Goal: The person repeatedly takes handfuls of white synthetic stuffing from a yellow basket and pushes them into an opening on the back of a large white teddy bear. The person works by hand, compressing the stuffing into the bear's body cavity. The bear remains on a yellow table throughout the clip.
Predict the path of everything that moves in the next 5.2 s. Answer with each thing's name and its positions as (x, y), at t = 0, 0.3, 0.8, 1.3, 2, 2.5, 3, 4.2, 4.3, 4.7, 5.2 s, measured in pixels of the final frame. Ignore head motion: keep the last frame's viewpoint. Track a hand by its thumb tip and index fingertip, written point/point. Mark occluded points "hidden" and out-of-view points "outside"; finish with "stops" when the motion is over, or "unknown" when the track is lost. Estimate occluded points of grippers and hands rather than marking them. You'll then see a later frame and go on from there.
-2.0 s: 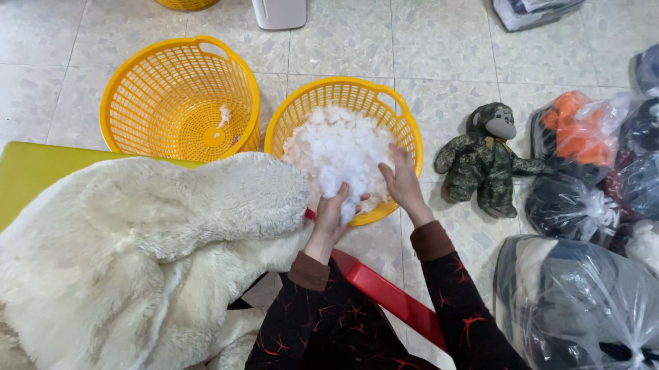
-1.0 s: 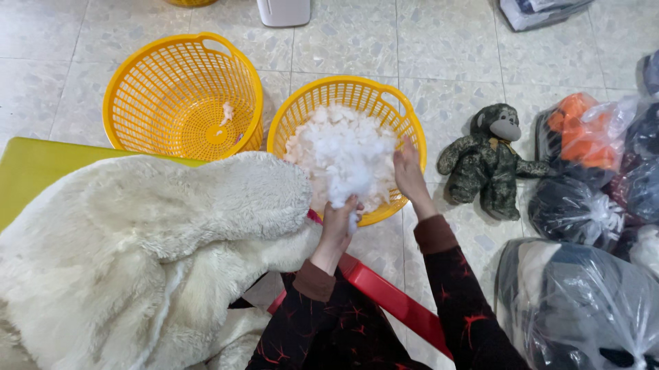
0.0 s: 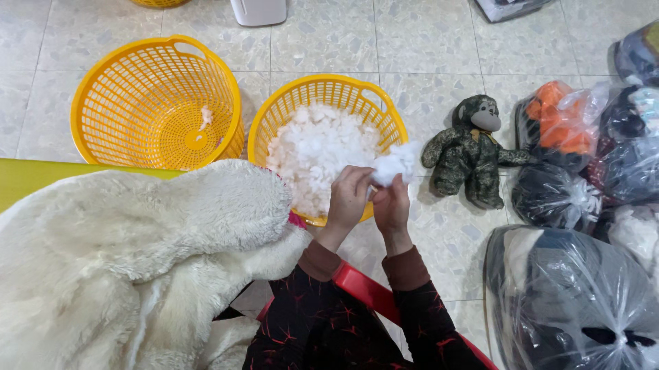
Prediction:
large white teddy bear: (101, 283) (101, 283) (101, 283) (101, 283) (101, 283) (101, 283) (101, 283) (101, 283) (101, 283) outside outside
handful of white stuffing: (394, 165) (421, 164) (390, 169) (384, 186) (372, 196) (380, 189) (411, 187) hidden hidden hidden hidden
left hand: (367, 176)/(371, 171) (351, 177)/(352, 176) (379, 184)/(380, 176) (359, 172)/(350, 153) (370, 179)/(371, 175) (369, 191)/(365, 177) (329, 163)/(303, 138) (246, 270)/(240, 266) (173, 297)/(158, 280) (132, 335)/(85, 325) (153, 328)/(87, 336)
right hand: (397, 181)/(393, 168) (416, 168)/(417, 161) (393, 177)/(392, 170) (389, 185)/(384, 177) (376, 193)/(371, 185) (380, 190)/(380, 179) (418, 183)/(410, 180) (340, 168)/(362, 134) (293, 208)/(302, 179) (143, 304)/(117, 299) (117, 319)/(90, 299)

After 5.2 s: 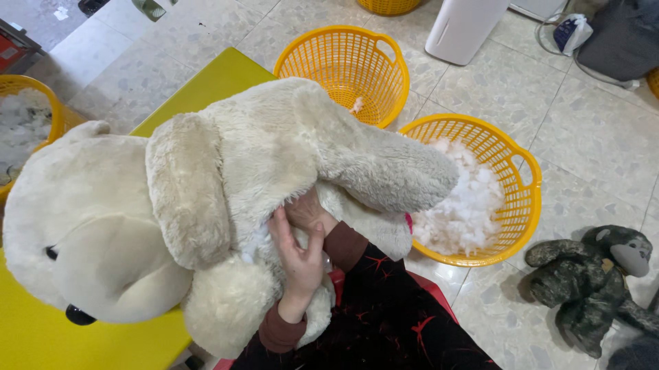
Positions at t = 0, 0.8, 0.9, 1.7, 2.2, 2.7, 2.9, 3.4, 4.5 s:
large white teddy bear: (216, 200) (217, 203) (217, 205) (225, 200) (270, 170) stops
handful of white stuffing: hidden hidden hidden (422, 235) (519, 214) (563, 221) (572, 225) (583, 238) (528, 247)
left hand: (318, 225)/(281, 202) (310, 175)/(291, 144) (307, 174)/(291, 145) (310, 181)/(298, 151) (478, 285)/(450, 206) (542, 225)/(543, 205) (559, 235)/(548, 183) (538, 210)/(565, 200) (513, 175)/(532, 158)
right hand: (275, 207)/(272, 181) (288, 194)/(283, 165) (303, 198)/(302, 187) (472, 249)/(467, 244) (550, 252)/(555, 257) (561, 241)/(598, 217) (560, 232)/(585, 216) (584, 241)/(591, 233) (527, 239)/(524, 232)

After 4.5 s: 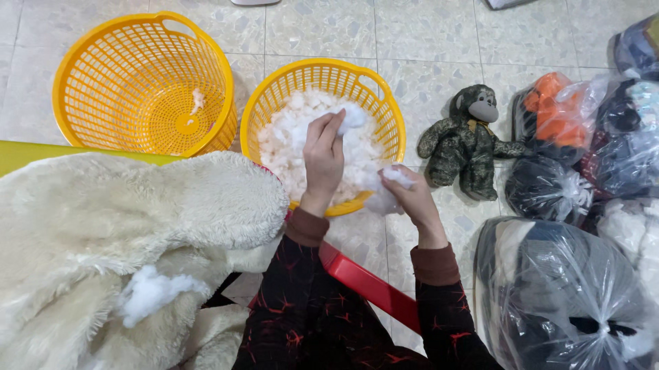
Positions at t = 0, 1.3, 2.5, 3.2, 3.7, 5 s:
handful of white stuffing: (389, 187) (330, 181) (374, 188) (380, 188) (379, 185) hidden
left hand: (336, 137)/(340, 116) (331, 183)/(324, 171) (340, 193)/(349, 184) (359, 169)/(361, 166) (379, 191)/(371, 166) (313, 185)/(316, 180)
right hand: (385, 181)/(382, 174) (348, 196)/(351, 167) (394, 179)/(394, 176) (380, 188)/(380, 179) (384, 191)/(380, 175) (372, 158)/(391, 133)

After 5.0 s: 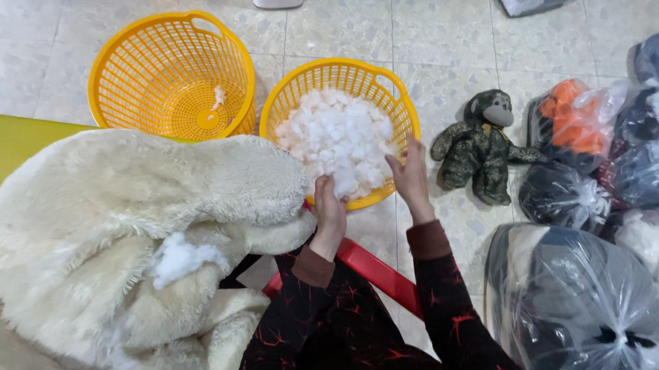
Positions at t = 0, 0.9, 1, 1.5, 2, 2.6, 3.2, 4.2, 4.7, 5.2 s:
handful of white stuffing: (184, 259) (184, 259) (184, 259) (182, 256) (323, 215) (424, 177) (381, 192) (405, 162) hidden hidden
left hand: (330, 179)/(332, 175) (349, 259)/(341, 233) (322, 285)/(313, 259) (168, 345)/(153, 339) (290, 276)/(251, 242) (378, 155)/(385, 135) (377, 191)/(381, 178) (352, 172)/(360, 169) (369, 185)/(351, 148) (185, 306)/(164, 289)
right hand: (389, 154)/(408, 130) (364, 169)/(374, 148) (328, 194)/(330, 181) (181, 269)/(170, 247) (326, 232)/(326, 203) (428, 182)/(433, 171) (450, 168)/(448, 167) (445, 147)/(436, 145) (372, 159)/(397, 121) (214, 259)/(194, 257)

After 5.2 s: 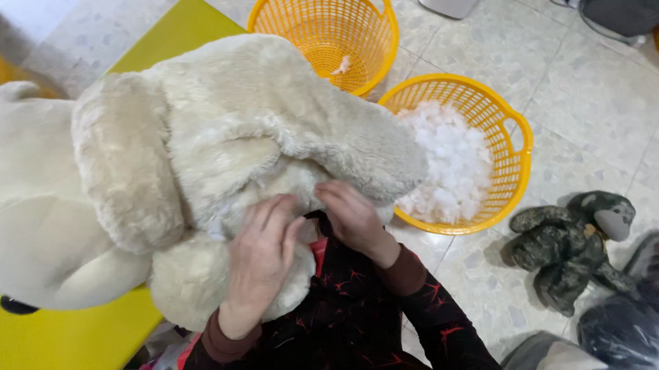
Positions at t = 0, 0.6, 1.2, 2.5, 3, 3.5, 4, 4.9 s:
large white teddy bear: (177, 180) (176, 184) (181, 183) (214, 154) stops
handful of white stuffing: hidden hidden hidden (497, 200) (506, 192) (469, 202) (470, 194) (473, 202)
left hand: (302, 225)/(294, 203) (277, 216)/(267, 195) (263, 207)/(234, 177) (504, 217)/(481, 163) (494, 187)/(503, 166) (463, 189)/(463, 175) (460, 187)/(461, 165) (460, 188)/(447, 185)
right hand: (328, 201)/(320, 191) (255, 196)/(249, 185) (245, 195)/(260, 194) (490, 211)/(501, 193) (527, 193)/(553, 177) (627, 214)/(632, 208) (507, 203)/(519, 192) (510, 214)/(508, 201)

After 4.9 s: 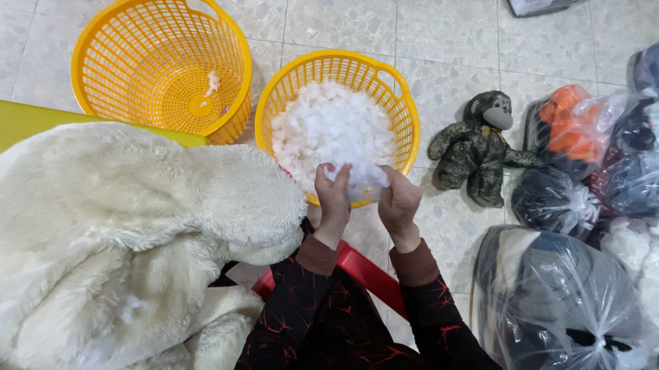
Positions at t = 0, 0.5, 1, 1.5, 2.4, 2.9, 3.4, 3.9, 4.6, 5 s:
large white teddy bear: (105, 250) (105, 250) (105, 250) (105, 250) (105, 250) (105, 250) (105, 250) (61, 313) (11, 348) outside
handful of white stuffing: (360, 178) (332, 180) (381, 179) (392, 174) (388, 166) (420, 114) hidden hidden hidden hidden
handful of white stuffing: hidden hidden hidden hidden hidden hidden hidden hidden (163, 269) (204, 230)
left hand: (348, 167)/(337, 168) (320, 172)/(307, 165) (370, 174)/(363, 156) (351, 152)/(330, 128) (383, 183)/(373, 163) (365, 122)/(357, 105) (340, 255)/(340, 243) (158, 361)/outside (64, 345)/(25, 306) outside/(26, 329)
right hand: (389, 179)/(382, 168) (381, 152)/(396, 130) (387, 170)/(386, 162) (399, 173)/(405, 156) (393, 172)/(398, 155) (431, 112)/(431, 109) (363, 143)/(389, 113) (124, 279)/(107, 262) (149, 254)/(140, 244) (222, 225)/(206, 216)

